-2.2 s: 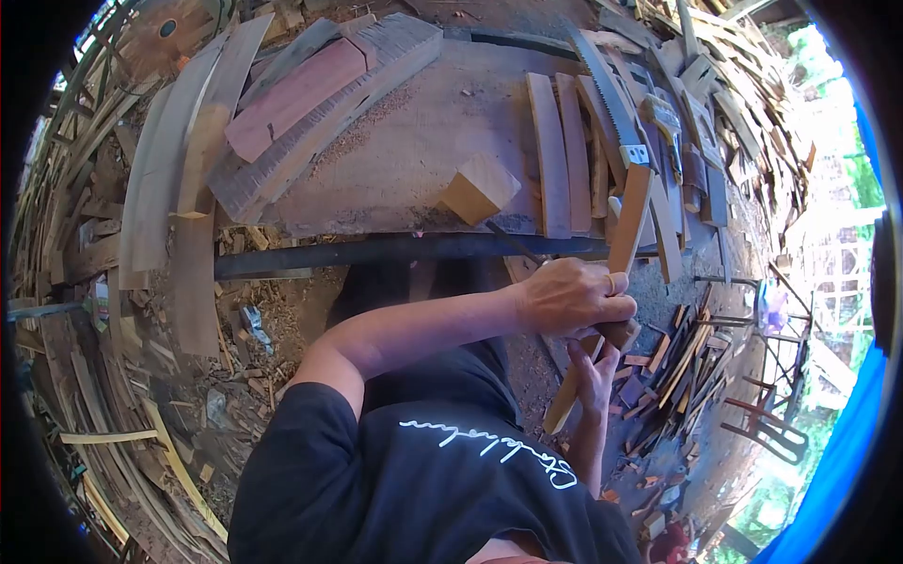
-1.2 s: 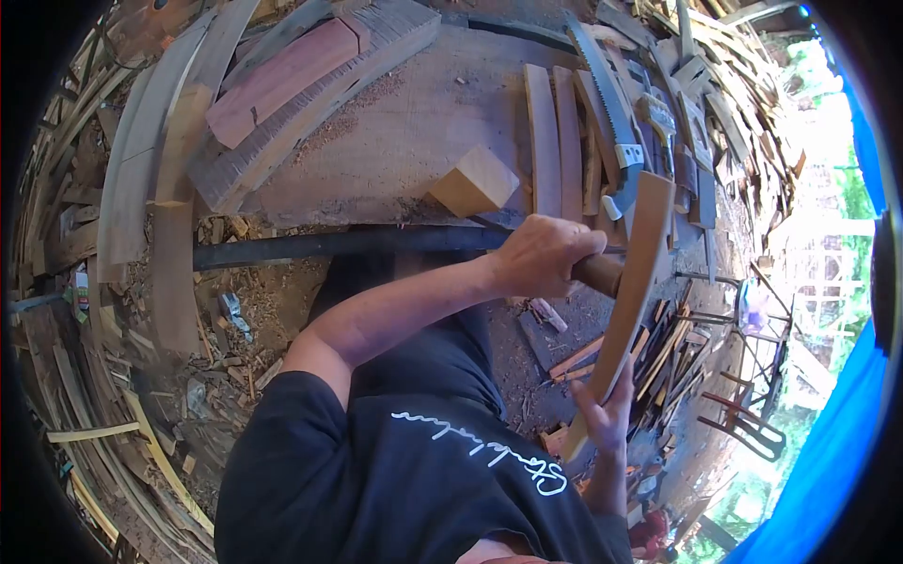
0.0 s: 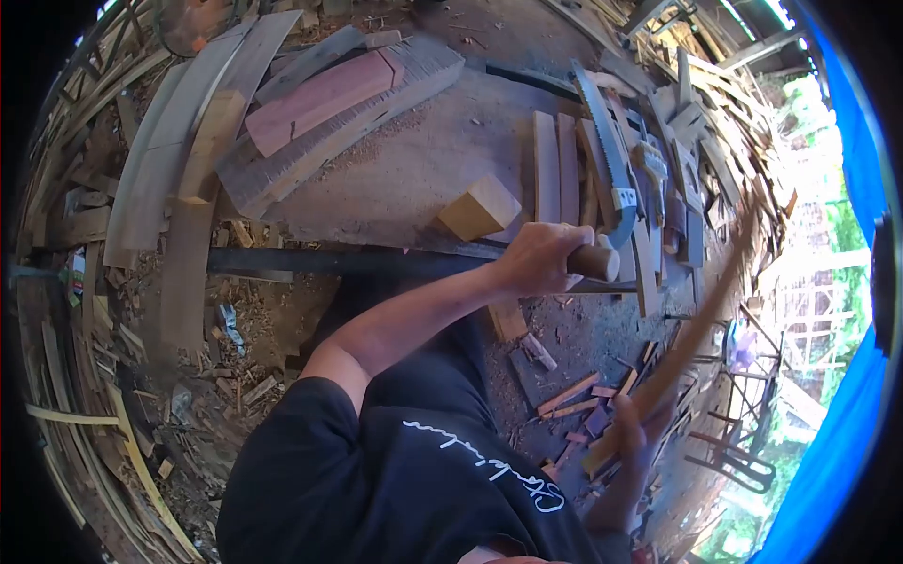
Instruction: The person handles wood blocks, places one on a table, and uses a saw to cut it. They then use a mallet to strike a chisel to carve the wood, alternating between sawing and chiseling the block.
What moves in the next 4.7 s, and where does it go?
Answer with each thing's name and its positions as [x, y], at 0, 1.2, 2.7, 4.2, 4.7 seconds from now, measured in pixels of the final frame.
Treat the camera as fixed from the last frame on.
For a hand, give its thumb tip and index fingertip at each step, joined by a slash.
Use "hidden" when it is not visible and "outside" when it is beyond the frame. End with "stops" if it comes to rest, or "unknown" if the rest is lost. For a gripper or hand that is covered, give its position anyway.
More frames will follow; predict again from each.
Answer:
wooden-handled chisel: [581, 259] [551, 211] [560, 281] [565, 294] [545, 314]
long curved wooden stick: [687, 345] [597, 270] [580, 292] [585, 260] [577, 186]
left hand: [581, 275]/[581, 251] [568, 231]/[571, 217] [558, 286]/[575, 272] [558, 302]/[575, 282] [562, 327]/[567, 304]
right hand: [624, 396]/[649, 385] [586, 345]/[610, 321] [556, 330]/[571, 323] [561, 301]/[578, 294] [557, 246]/[576, 234]

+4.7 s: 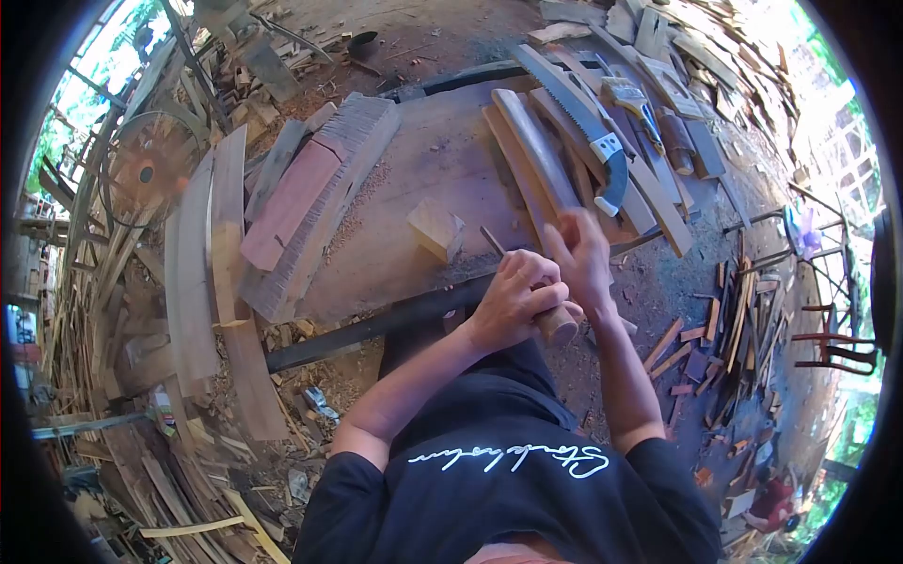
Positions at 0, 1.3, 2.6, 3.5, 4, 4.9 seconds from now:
wooden-handled chisel: [547, 314] [520, 263] [564, 202] [457, 226] [456, 221] [461, 211]
long curved wooden stick: [545, 165] [565, 189] [565, 189] [558, 179] [601, 202] [588, 203]
small wood block: [436, 228] [413, 285] [471, 241] [423, 268] stops
left hand: [571, 319]/[563, 298] [424, 320]/[409, 301] [472, 263]/[477, 211] [494, 203]/[478, 212] [496, 196]/[478, 210] [502, 189]/[480, 204]
right hand: [548, 236]/[564, 214] [520, 298]/[534, 269] [539, 212]/[560, 179] [563, 231]/[587, 205] [584, 286]/[607, 258] [583, 306]/[606, 271]

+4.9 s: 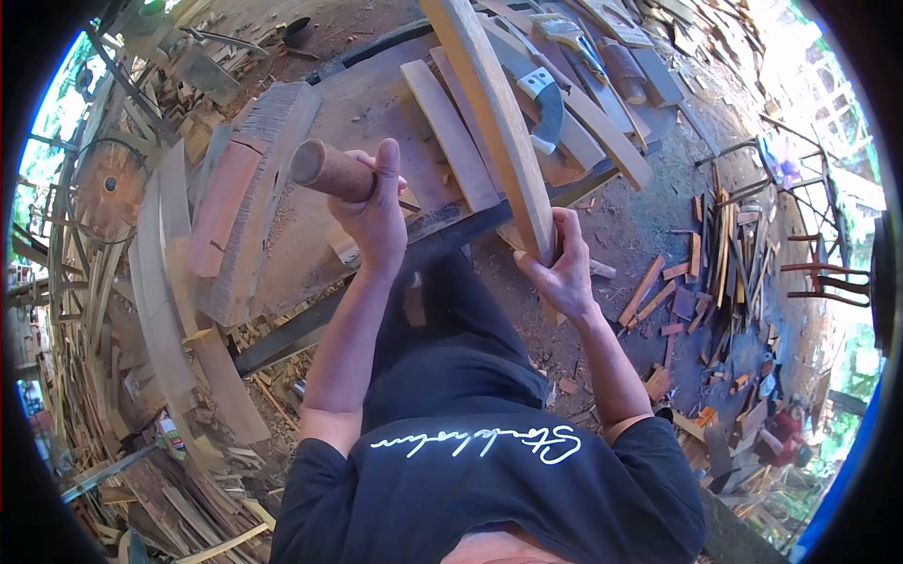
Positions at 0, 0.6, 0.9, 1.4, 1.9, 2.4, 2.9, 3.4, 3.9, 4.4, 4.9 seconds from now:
wooden-handled chisel: [348, 178] [330, 172] [316, 174] [298, 197] [352, 197] [344, 186] [270, 211] [371, 225] [357, 222] [342, 231] [353, 199]
long curved wooden stick: [508, 141] [444, 105] [687, 115] [697, 137] [592, 154] [545, 174] [496, 218] [473, 167] [490, 138] stops
small wood block: [346, 240] [346, 240] [346, 240] [346, 240] [346, 240] [346, 240] [375, 239] [386, 243] [402, 222] [406, 208] [399, 172]
left hand: [388, 144]/[370, 166] [404, 140]/[396, 158] [391, 140]/[379, 155] [366, 153]/[349, 172] [399, 156]/[384, 175] [393, 141]/[376, 160] [341, 169]/[330, 190] [387, 242]/[356, 202] [386, 246]/[379, 228] [396, 267]/[370, 212] [402, 215]/[371, 181]
right hand: [523, 256]/[544, 214] [536, 268]/[540, 190] [566, 277]/[593, 164] [590, 262]/[605, 198] [553, 274]/[573, 232] [530, 283]/[550, 244] [490, 270]/[513, 235] [479, 221]/[499, 167] [397, 215]/[401, 190] [438, 194]/[448, 165] [388, 204]/[405, 162]

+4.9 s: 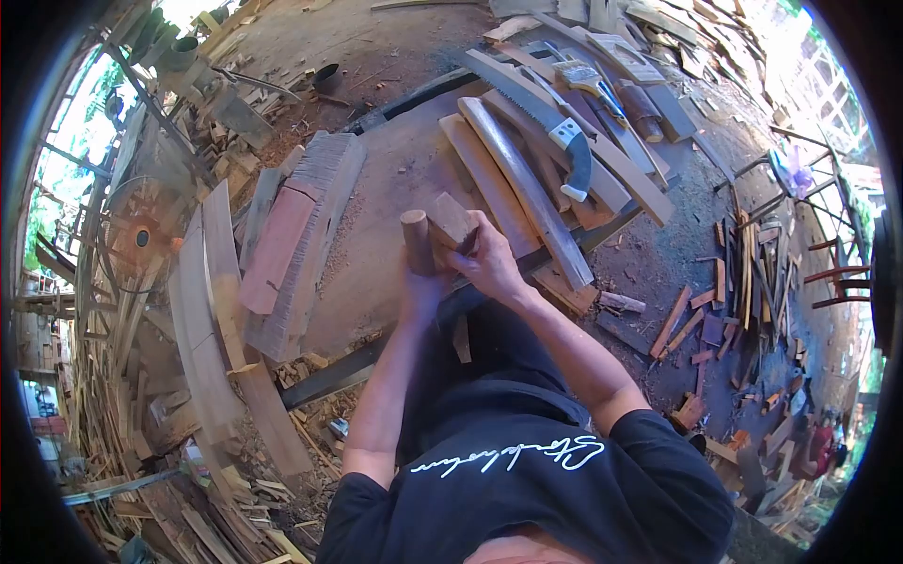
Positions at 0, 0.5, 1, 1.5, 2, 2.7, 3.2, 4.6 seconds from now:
wooden-handled chisel: [418, 248] [350, 259] [440, 294] [618, 128] [625, 124] stops
small wood block: [453, 223] [440, 243] [448, 233] [448, 233] [429, 209] stops
hand saw with black and white handle: [540, 109] [540, 109] [540, 109] [540, 109] [548, 104] [471, 175] [461, 212] [463, 220]
left hand: [454, 262]/[425, 231] [378, 252]/[372, 241] [531, 360]/[545, 307] [458, 268]/[464, 202] [441, 215]/[411, 191] [419, 190]/[406, 187] [427, 191]/[405, 188] [400, 172]/[395, 187]
right hand: [444, 252]/[458, 214] [467, 260]/[480, 217] [542, 356]/[510, 328] [613, 150]/[627, 128] [569, 161]/[593, 142] [511, 266]/[519, 260] [500, 298]/[512, 286] [507, 327]/[518, 300]

